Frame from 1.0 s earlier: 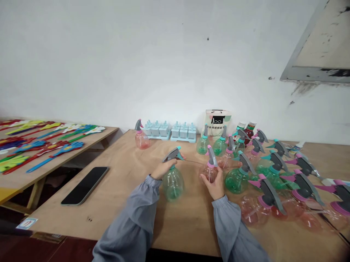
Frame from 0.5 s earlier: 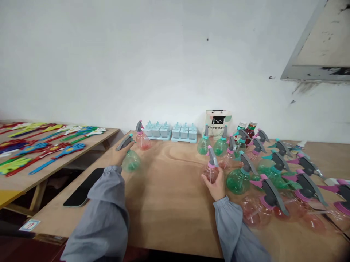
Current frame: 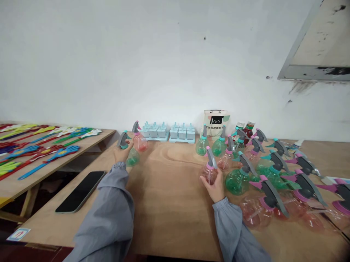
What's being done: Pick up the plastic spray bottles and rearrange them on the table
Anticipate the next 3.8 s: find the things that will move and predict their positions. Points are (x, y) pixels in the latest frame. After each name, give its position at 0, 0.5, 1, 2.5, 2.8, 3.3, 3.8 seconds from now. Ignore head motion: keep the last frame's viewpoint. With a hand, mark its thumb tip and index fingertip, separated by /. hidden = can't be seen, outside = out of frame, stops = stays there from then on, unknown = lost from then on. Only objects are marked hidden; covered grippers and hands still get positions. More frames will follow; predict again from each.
pink spray bottle: (211, 171) (208, 172) (199, 175) (176, 189) (181, 191) stops
green spray bottle: (202, 143) (202, 143) (202, 143) (207, 171) (214, 181) stops
left hand: (134, 142)/(131, 142) (137, 140)/(130, 141) (157, 165)/(149, 151) (182, 165)/(187, 158) (183, 167)/(184, 165) (184, 168)/(188, 165) (185, 168)/(188, 165)
right hand: (202, 176)/(214, 167) (202, 178)/(212, 167) (192, 183)/(202, 170) (198, 175)/(213, 167) (205, 186)/(219, 176) stops

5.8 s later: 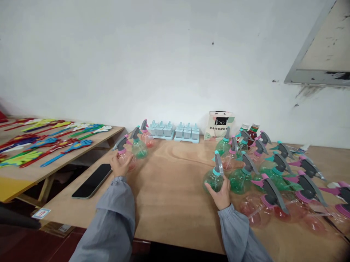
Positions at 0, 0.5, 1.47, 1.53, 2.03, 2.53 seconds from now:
green spray bottle: (215, 178) (207, 180) (185, 188) (185, 188) (185, 188) (189, 188)
pink spray bottle: (258, 205) (258, 205) (258, 205) (257, 204) (223, 189) (223, 189)
left hand: (132, 154)/(122, 153) (169, 168)/(160, 154) (185, 168)/(189, 162) (184, 168)/(188, 161) (184, 169)/(188, 166) (188, 169)/(193, 164)
right hand: (206, 182)/(220, 173) (200, 187)/(212, 174) (262, 207)/(273, 200) (259, 207)/(267, 200) (219, 196)/(228, 184) (220, 196)/(228, 183)

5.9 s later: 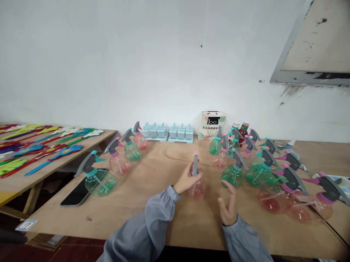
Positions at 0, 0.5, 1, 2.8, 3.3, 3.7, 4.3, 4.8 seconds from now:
pink spray bottle: (196, 182) (189, 183) (190, 185) hidden (155, 141) (156, 138) stops
green spray bottle: (232, 174) (230, 174) (228, 174) (228, 175) (228, 176) (225, 176) (206, 177) (194, 182)
left hand: (204, 174)/(200, 160) (192, 166)/(199, 160) (193, 168)/(196, 166) unknown
right hand: (219, 195)/(226, 182) (227, 171)/(239, 164) (226, 173)/(234, 167) (226, 174)/(234, 166) (225, 175)/(233, 168) (224, 178)/(230, 169) (202, 186)/(211, 173) (216, 158)/(228, 153)

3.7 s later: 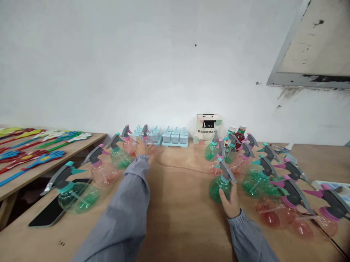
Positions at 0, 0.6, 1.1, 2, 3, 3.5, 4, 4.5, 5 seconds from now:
green spray bottle: (221, 186) (199, 189) (185, 199) (184, 198) (160, 175) (136, 176) (134, 167) (138, 155) (137, 156)
pink spray bottle: (218, 162) (218, 162) (220, 162) (216, 166) (215, 167) (216, 166) (215, 166) (215, 167) (209, 173)
left hand: (153, 141)/(146, 139) (206, 182)/(203, 163) (193, 180)/(199, 175) (189, 176)/(193, 173) (165, 162)/(167, 153) (144, 164)/(136, 153) (138, 169)/(127, 160) (139, 158)/(131, 150) (153, 164)/(144, 154)
right hand: (219, 188)/(226, 178) (195, 199)/(206, 183) (212, 165)/(224, 159) (209, 172)/(221, 163) (210, 172)/(220, 163) (210, 172)/(220, 163) (209, 172)/(219, 163) (209, 173)/(219, 164) (201, 178)/(214, 167)

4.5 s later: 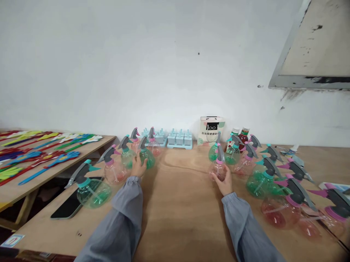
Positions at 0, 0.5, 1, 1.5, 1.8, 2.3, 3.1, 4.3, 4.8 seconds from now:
pink spray bottle: (219, 167) (213, 173) (188, 186) (184, 197) (183, 197) (181, 204) (183, 200) (135, 181) (135, 176)
green spray bottle: (214, 150) (214, 150) (214, 150) (216, 153) (219, 168) (217, 173) stops
left hand: (146, 159)/(139, 151) (160, 163)/(151, 154) (195, 177)/(191, 163) (188, 177)/(192, 167) (186, 180)/(192, 173) (188, 184)/(194, 181) (190, 180)/(196, 176) (141, 174)/(131, 171) unknown
right hand: (213, 173)/(223, 165) (205, 178)/(218, 168) (207, 171)/(213, 161) (211, 155)/(220, 150) (215, 172)/(225, 165) (213, 177)/(222, 169) stops

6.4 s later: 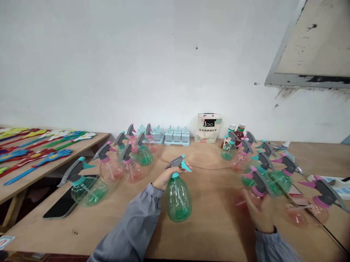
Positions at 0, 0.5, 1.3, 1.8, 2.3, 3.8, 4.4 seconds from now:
green spray bottle: (178, 194) (183, 190) (184, 189) (183, 188) (123, 195) (115, 188) (115, 188)
pink spray bottle: (242, 182) (218, 169) (218, 169) (218, 168) (218, 169) (207, 173) (184, 188)
left hand: (183, 171)/(188, 166) (185, 167)/(190, 163) (186, 167)/(191, 165) (185, 167)/(189, 166) (127, 173)/(126, 171) (143, 186)/(139, 183) (190, 170)/(189, 158)

